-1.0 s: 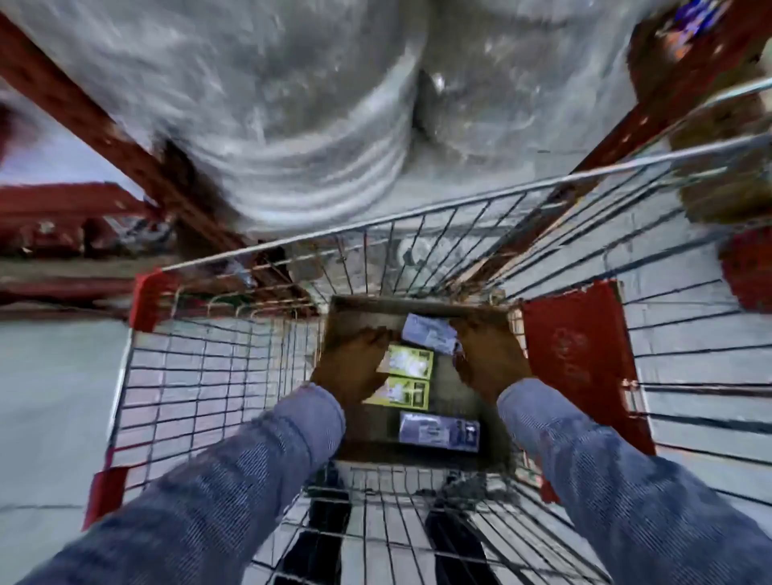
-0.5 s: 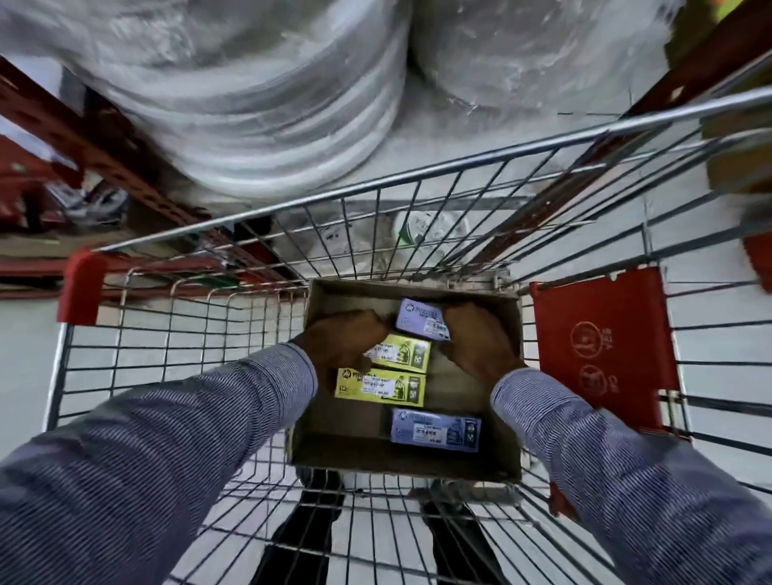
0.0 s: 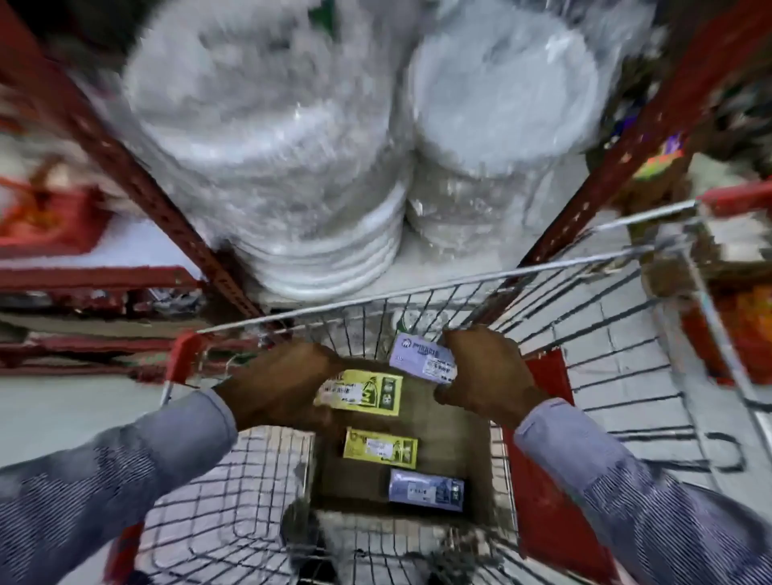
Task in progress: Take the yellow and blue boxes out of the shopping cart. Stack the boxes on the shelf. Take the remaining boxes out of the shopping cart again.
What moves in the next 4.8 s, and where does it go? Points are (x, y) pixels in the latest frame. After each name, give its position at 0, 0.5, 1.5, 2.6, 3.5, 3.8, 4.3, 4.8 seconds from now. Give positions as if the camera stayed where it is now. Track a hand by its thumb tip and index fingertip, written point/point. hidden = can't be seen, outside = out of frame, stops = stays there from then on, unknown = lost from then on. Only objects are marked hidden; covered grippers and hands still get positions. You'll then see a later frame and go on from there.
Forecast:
yellow box: (380, 447) (380, 447) (380, 447) (380, 447) (380, 447) (393, 447) (374, 393) outside
blue box: (426, 490) (426, 490) (426, 490) (426, 490) (426, 490) (413, 484) (418, 440) (508, 197)

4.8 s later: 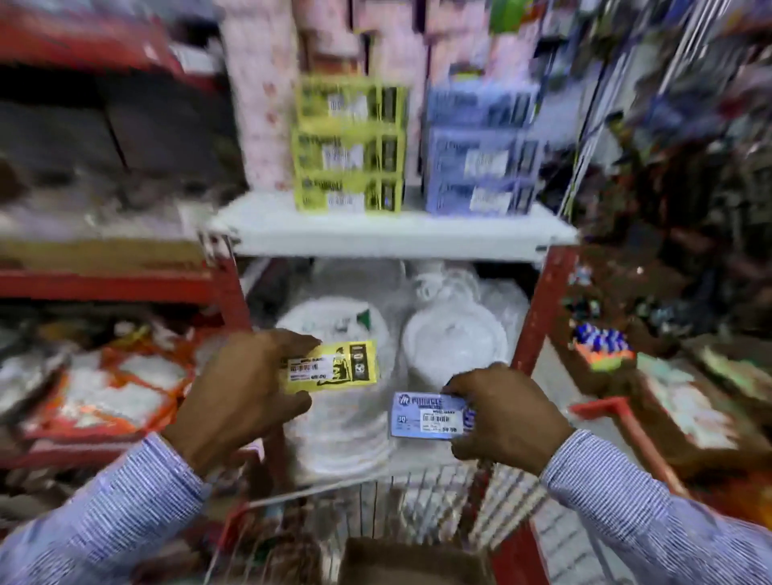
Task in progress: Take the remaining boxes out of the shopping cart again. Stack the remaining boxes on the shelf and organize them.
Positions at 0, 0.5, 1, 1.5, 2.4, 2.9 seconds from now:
yellow box: (328, 367) (323, 84) (350, 80) (345, 92) (340, 94) (336, 79)
blue box: (434, 416) (501, 117) (492, 83) stops
left hand: (303, 401)/(315, 344) (293, 145)/(301, 58) (336, 110)/(345, 51) (324, 103)/(348, 67) (325, 108)/(320, 59) (394, 113)/(395, 37)
right hand: (453, 452)/(449, 403) (513, 167)/(519, 116) (497, 111)/(502, 57) (435, 111)/(445, 55) (360, 142)/(367, 73) (446, 123)/(456, 48)

